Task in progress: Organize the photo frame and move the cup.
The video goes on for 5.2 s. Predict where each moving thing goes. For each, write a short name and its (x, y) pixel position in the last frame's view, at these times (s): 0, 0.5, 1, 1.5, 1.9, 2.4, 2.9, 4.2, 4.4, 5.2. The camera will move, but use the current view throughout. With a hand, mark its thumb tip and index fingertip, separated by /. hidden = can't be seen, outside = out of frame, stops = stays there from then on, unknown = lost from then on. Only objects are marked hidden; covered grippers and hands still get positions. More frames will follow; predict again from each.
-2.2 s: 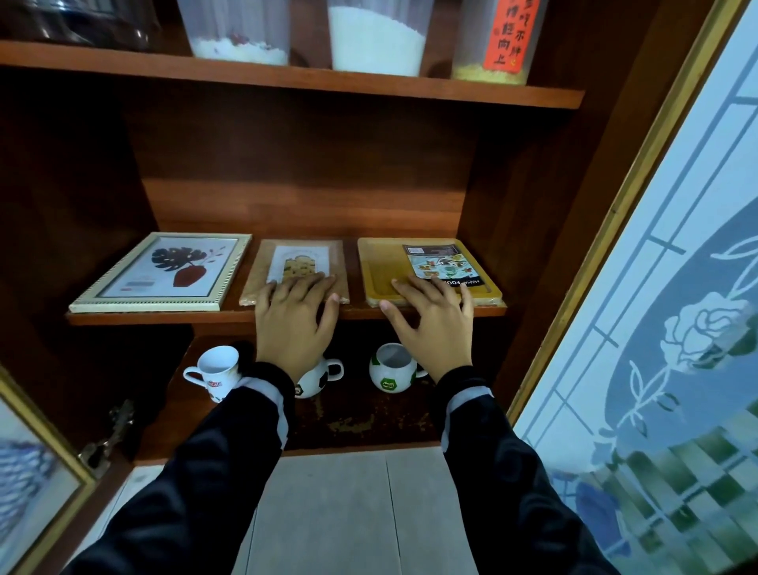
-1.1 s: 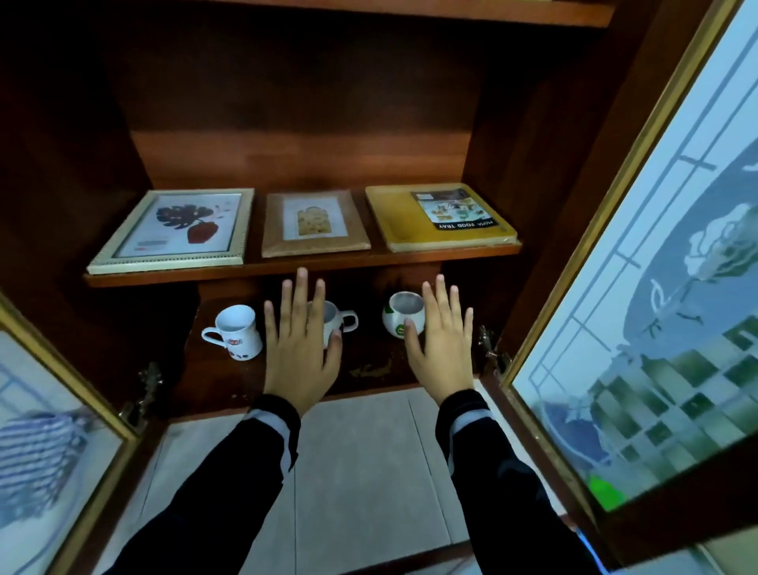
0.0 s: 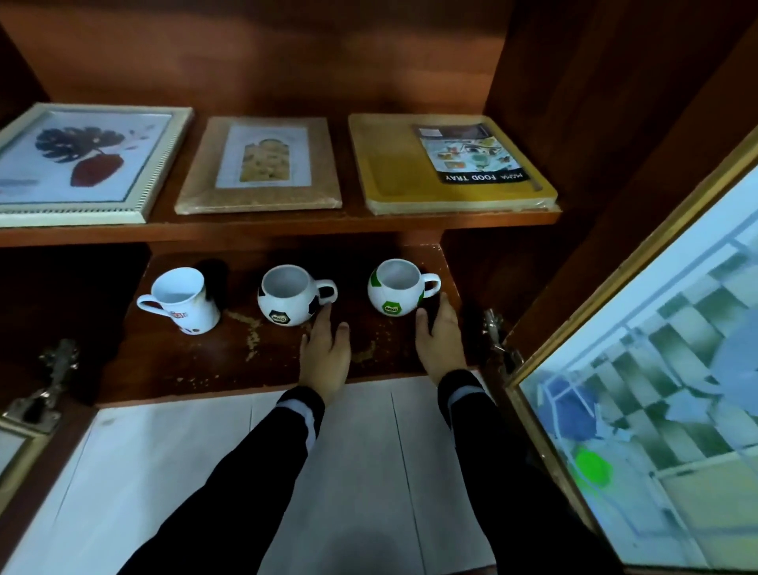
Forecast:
white mug with black soccer-ball patches: (289, 296) (290, 293) (290, 296) (279, 300) (267, 314) (201, 414) (115, 570) hidden hidden outside
white mug with green soccer-ball patches: (397, 288) (396, 288) (398, 285) (396, 288) (384, 310) (330, 404) (265, 517) outside hidden outside
left hand: (346, 320)/(330, 300) (341, 290)/(336, 284) (325, 305)/(343, 304) (290, 315)/(309, 332) (269, 327)/(280, 357) (202, 416)/(190, 474) (113, 568)/outside unknown
right hand: (420, 310)/(440, 294) (434, 278)/(427, 275) (418, 300)/(411, 315) (392, 303)/(381, 318) (393, 323)/(384, 323) (350, 415)/(354, 454) (297, 520)/(299, 572) outside unknown

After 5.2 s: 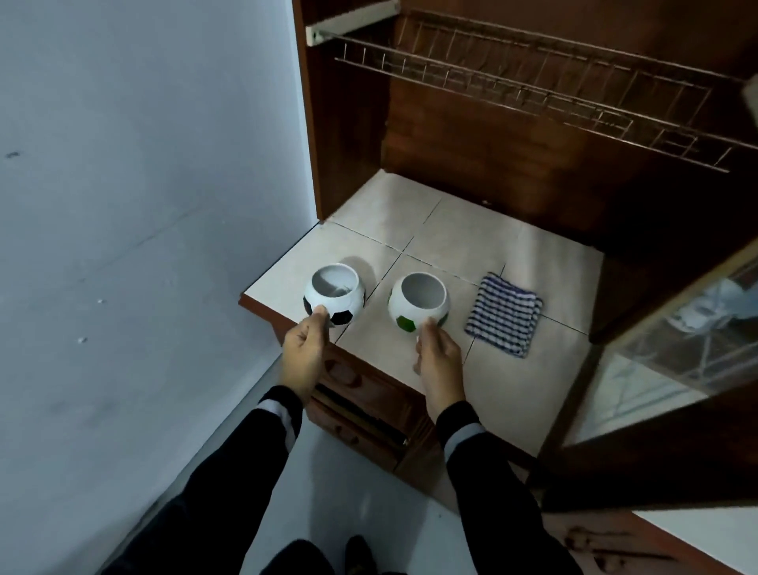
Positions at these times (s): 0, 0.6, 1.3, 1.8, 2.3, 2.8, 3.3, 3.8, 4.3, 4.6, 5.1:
white mug with black soccer-ball patches: (334, 294) (370, 236) stops
white mug with green soccer-ball patches: (418, 302) (431, 269) (432, 267) (431, 265) (425, 262) stops
left hand: (321, 304)/(313, 337) (358, 240)/(351, 263) (362, 239)/(352, 261) (362, 242)/(362, 265) (346, 281)/(347, 271) (377, 369)/(381, 353) outside/(513, 571) outside (728, 464)/(710, 435) (689, 403)/(673, 376) (676, 334)/(657, 314)
right hand: (427, 320)/(422, 343) (424, 278)/(415, 293) (420, 274)/(407, 287) (415, 267)/(410, 288) (396, 305)/(418, 306) (424, 413)/(444, 413) outside outside outside outside (724, 350)/(723, 334)

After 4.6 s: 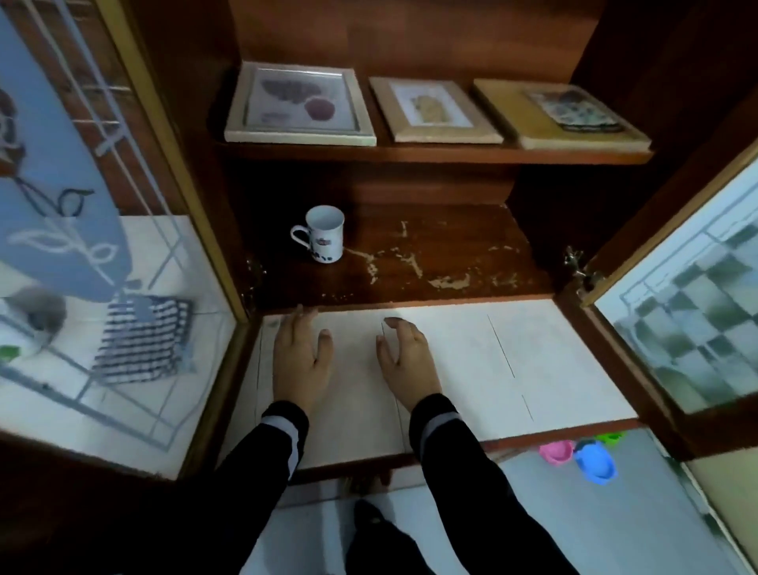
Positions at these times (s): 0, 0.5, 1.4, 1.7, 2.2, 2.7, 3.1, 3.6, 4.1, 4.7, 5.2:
tall white printed mug: (324, 234) (324, 234) (327, 228) (330, 227) (334, 227) (339, 241) (353, 273) (376, 364) (400, 445) outside outside
left hand: (322, 331)/(312, 311) (305, 271)/(292, 258) (304, 261)/(302, 239) (318, 267)/(317, 247) (326, 284)/(326, 259) (307, 298)/(303, 282) (302, 319)/(298, 305) (317, 410)/(313, 385) (319, 511)/(319, 471) outside outside
right hand: (380, 336)/(386, 322) (345, 264)/(347, 249) (338, 241)/(346, 227) (344, 237)/(345, 238) (336, 235)/(333, 251) (351, 246)/(347, 253) (370, 278)/(379, 292) (399, 368)/(399, 393) (424, 443)/(426, 470) outside outside

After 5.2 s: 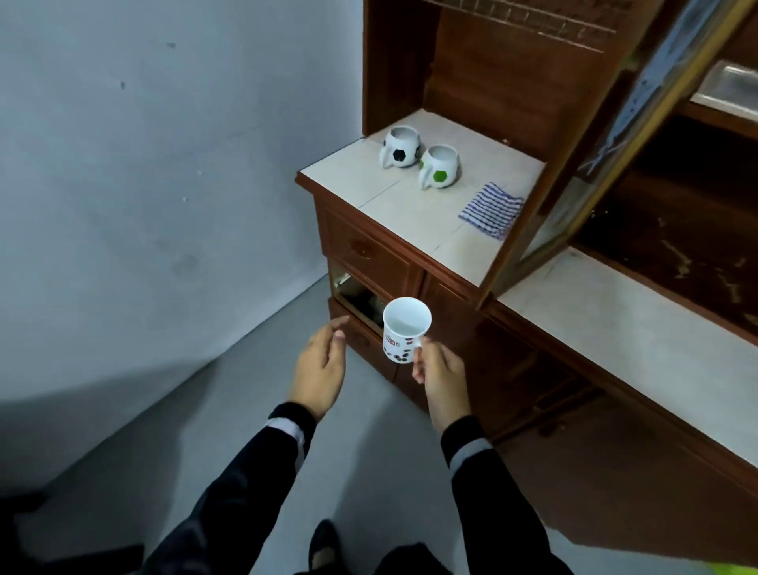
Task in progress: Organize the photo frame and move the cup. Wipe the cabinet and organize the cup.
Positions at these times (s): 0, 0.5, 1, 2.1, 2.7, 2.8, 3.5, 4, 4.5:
tall white printed mug: (404, 330) (363, 247) (389, 179) (399, 164) stops
left hand: (337, 332)/(349, 319) (308, 250)/(322, 243) (365, 174)/(375, 175) (380, 161)/(393, 158) (373, 152)/(384, 148) (372, 148)/(383, 144) (438, 166)/(454, 162) (443, 214)/(449, 210) (437, 212)/(445, 208)
right hand: (423, 342)/(420, 361) (377, 256)/(370, 268) (398, 190)/(391, 198) (398, 176)/(387, 179) (401, 167)/(394, 176) (408, 175)/(400, 180) (472, 203)/(482, 202) (466, 200)/(495, 211) (468, 212)/(493, 208)

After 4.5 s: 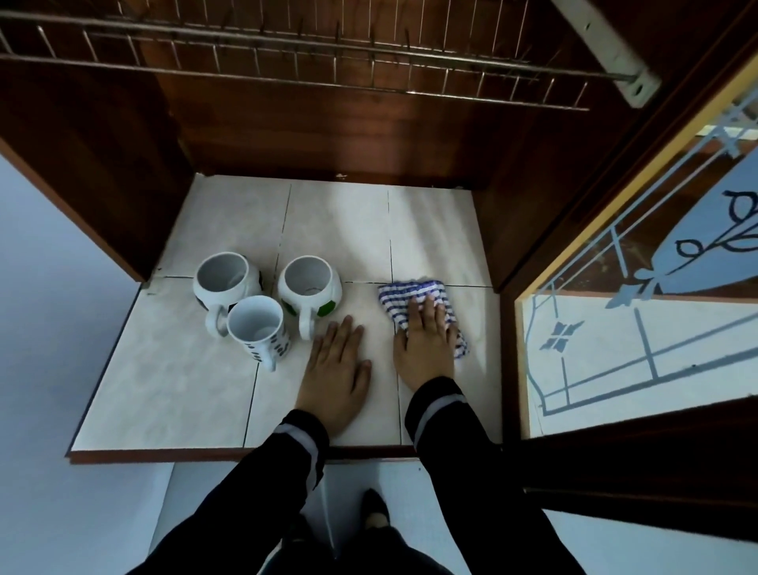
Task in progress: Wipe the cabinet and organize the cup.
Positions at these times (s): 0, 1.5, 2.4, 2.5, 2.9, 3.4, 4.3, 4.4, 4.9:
blue and white checkered cloth: (422, 314) outside outside outside outside outside (675, 268) (668, 264) (680, 260)
left hand: (366, 361)/(358, 331) outside outside/(757, 497) outside/(753, 479) (726, 400)/(708, 381) (696, 310)/(688, 290) (643, 284)/(612, 265) (635, 286)/(609, 269) (649, 278)/(617, 258)
right hand: (400, 330)/(414, 297) outside outside outside outside outside (680, 267)/(668, 252) (659, 264)/(660, 244) (676, 259)/(677, 238)

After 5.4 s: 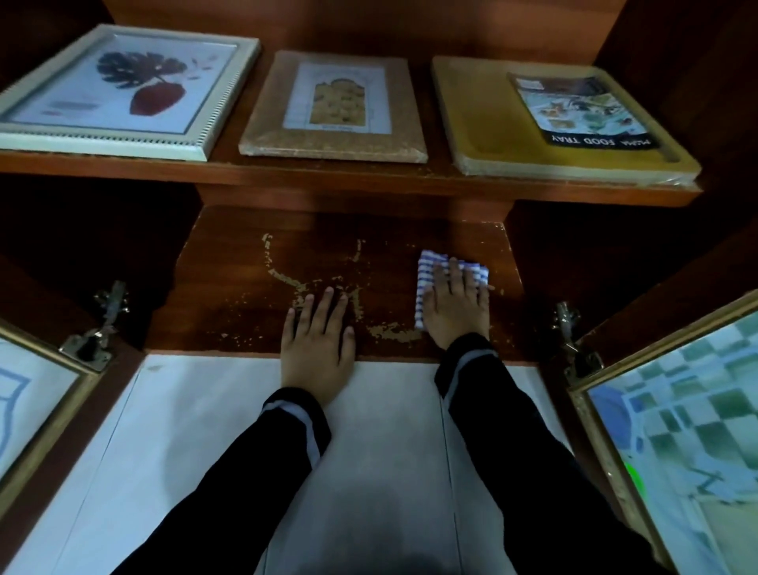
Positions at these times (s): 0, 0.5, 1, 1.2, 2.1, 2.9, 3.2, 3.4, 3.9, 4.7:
blue and white checkered cloth: (450, 288) (452, 293) (467, 296) (466, 297) (489, 293) (472, 257) (467, 279) (474, 245) (474, 248) (471, 268)
right hand: (431, 287)/(441, 261) (432, 293)/(441, 266) (448, 297)/(454, 268) (449, 295)/(453, 267) (469, 291)/(479, 264) (451, 259)/(468, 240) (448, 284)/(465, 256) (454, 247)/(470, 228) (455, 251)/(469, 231) (450, 270)/(463, 246)

